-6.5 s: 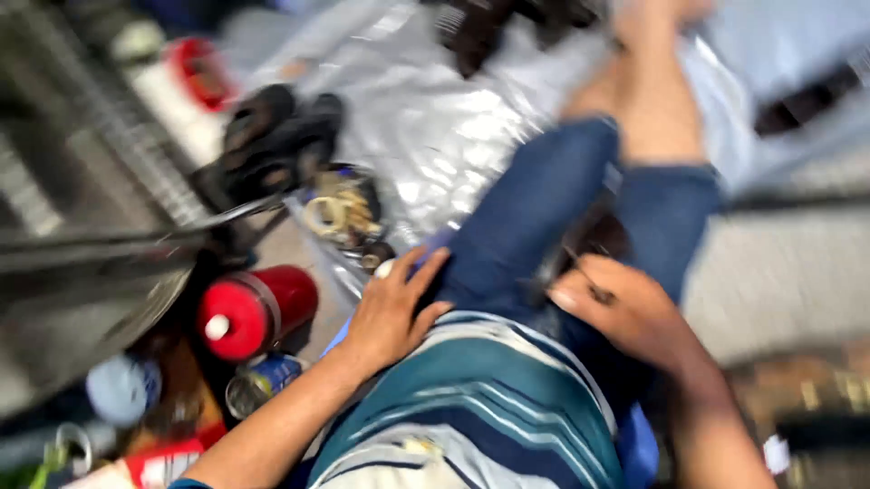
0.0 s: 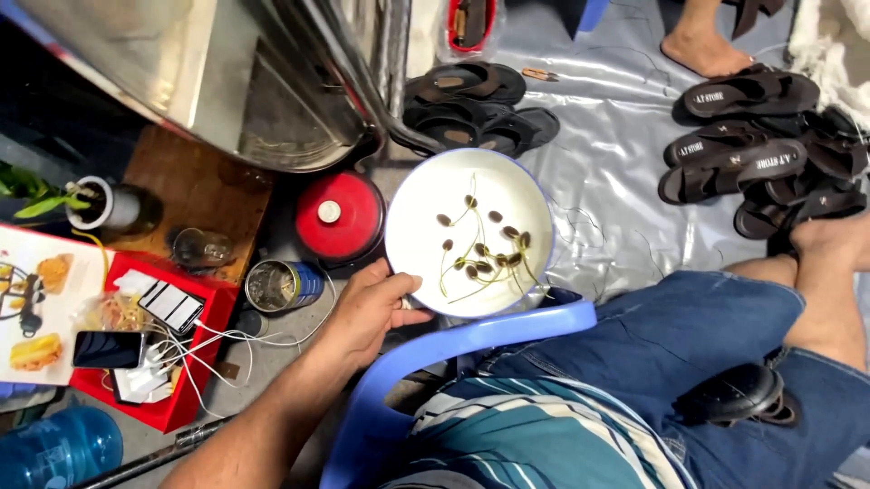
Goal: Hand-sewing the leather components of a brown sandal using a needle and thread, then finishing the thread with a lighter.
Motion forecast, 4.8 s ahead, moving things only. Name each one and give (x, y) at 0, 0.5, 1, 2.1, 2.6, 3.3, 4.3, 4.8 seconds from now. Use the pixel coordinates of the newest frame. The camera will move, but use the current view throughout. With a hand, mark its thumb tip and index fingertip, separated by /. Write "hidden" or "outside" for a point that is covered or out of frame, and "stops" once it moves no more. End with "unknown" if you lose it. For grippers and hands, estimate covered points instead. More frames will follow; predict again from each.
white bowl with sprouting seeds: (469, 232) (530, 249) (557, 260) (567, 282) (568, 283) (570, 288) stops
wooden-handled sewing awl: hidden hidden hidden (692, 385) (676, 391) hidden (649, 390) (682, 425)
left hand: (418, 280)/(423, 263) (472, 294)/(478, 273) (502, 298)/(499, 283) (509, 312)/(516, 284) (510, 312)/(518, 286) (510, 317)/(520, 290) (508, 317)/(520, 294) (509, 319)/(519, 298)
right hand: (808, 231)/(809, 246) (854, 252)/outside outside (653, 369)/(658, 347) (638, 375)/(638, 372) (610, 366)/(608, 344) (609, 377)/(613, 369) (644, 400)/(636, 379)

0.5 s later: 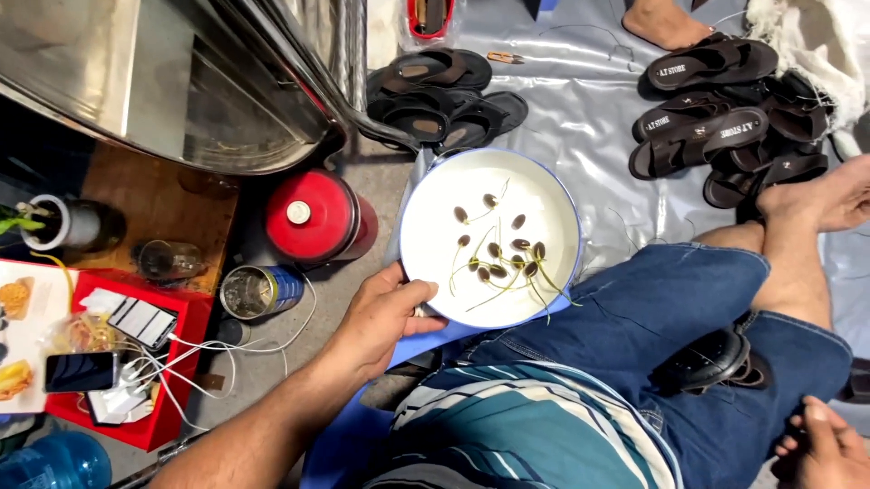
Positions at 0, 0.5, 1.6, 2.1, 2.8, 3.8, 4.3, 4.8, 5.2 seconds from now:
white bowl with sprouting seeds: (489, 238) (516, 247) (528, 268) stops
wooden-handled sewing awl: hidden hidden (653, 359) (640, 367) hidden (612, 368) (642, 400) (663, 432) (644, 431)
left hand: (434, 288)/(441, 267) (462, 290)/(462, 275) (471, 303)/(480, 274) (472, 303)/(482, 276) (473, 307)/(484, 280) stops
right hand: (810, 216)/(845, 219) (851, 233)/outside (617, 347)/(620, 325) (603, 354)/(603, 351) (572, 348)/(569, 326) (573, 359)/(578, 350) (606, 378)/(598, 358) (631, 406)/(628, 389) (612, 405)/(603, 389)

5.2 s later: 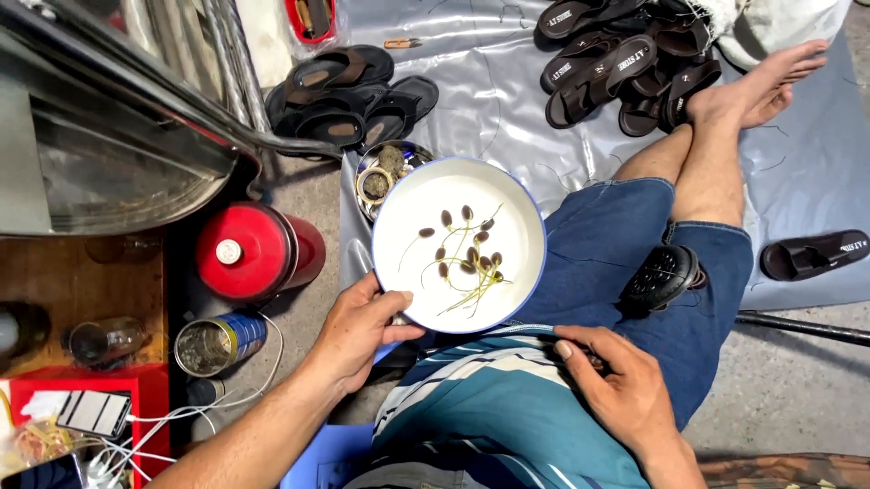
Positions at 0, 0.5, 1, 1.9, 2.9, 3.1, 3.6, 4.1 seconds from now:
wooden-handled sewing awl: (598, 363) (591, 356) (588, 356) (584, 354) (583, 353) (584, 353) (584, 351) (572, 336)

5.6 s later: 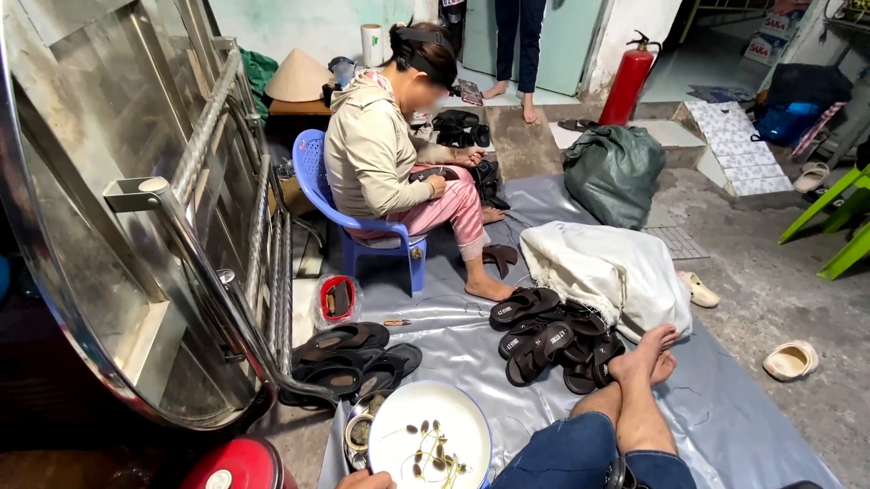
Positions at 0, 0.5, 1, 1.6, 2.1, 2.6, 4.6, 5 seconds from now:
white bowl with sprouting seeds: hidden hidden hidden (431, 446) (426, 444) (423, 439) hidden (309, 415)
right hand: (645, 374)/(669, 337) (637, 371)/(665, 343) (662, 381)/(680, 349) (669, 331)/(661, 337) (666, 354)/(660, 338) (656, 339)/(647, 338) outside outside

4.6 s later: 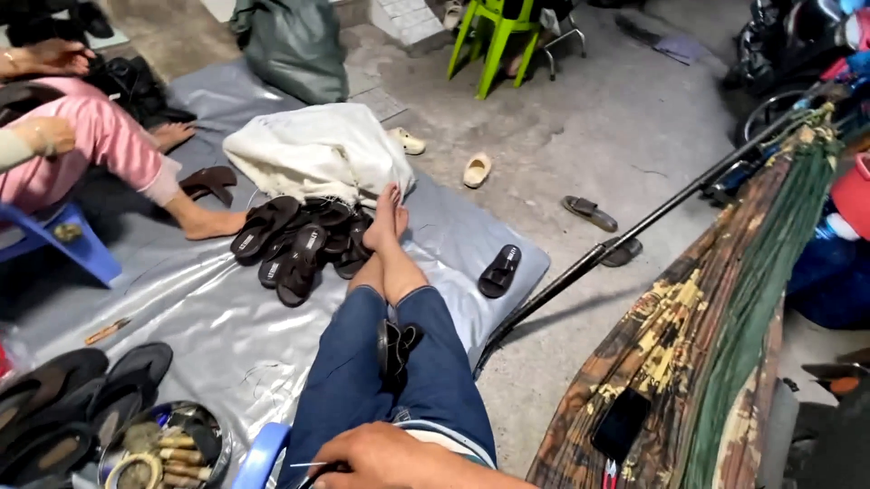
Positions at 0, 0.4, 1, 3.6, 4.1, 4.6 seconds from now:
wooden-handled sewing awl: (326, 467) (329, 457) (332, 446) hidden hidden hidden
right hand: (318, 475)/(306, 474) (326, 463)/(321, 455) (311, 471)/(313, 467) unknown

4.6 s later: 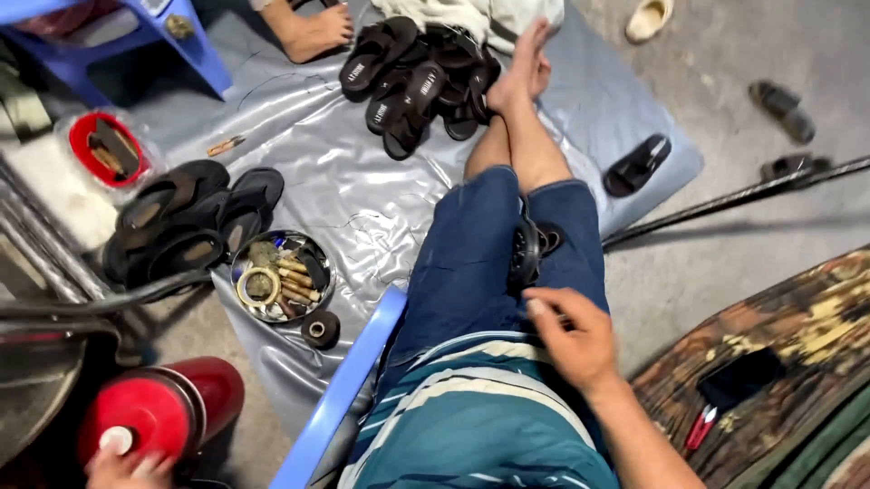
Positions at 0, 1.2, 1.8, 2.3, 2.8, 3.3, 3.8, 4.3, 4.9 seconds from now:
wooden-handled sewing awl: hidden (596, 293) (637, 303) (617, 282) (599, 263) (647, 245) (569, 270) (572, 268) (595, 256)
thin sewing thread: hidden hidden (571, 276) (565, 248) (567, 264) (562, 259) (541, 259) (551, 251) (558, 247)
right hand: (536, 306)/(528, 297) (583, 281)/(575, 272) (606, 287)/(605, 274) (584, 275)/(591, 244) (572, 257)/(566, 263) (615, 239)/(612, 232) (549, 265)/(548, 254) (557, 260)/(549, 248) (585, 264)/(567, 236)

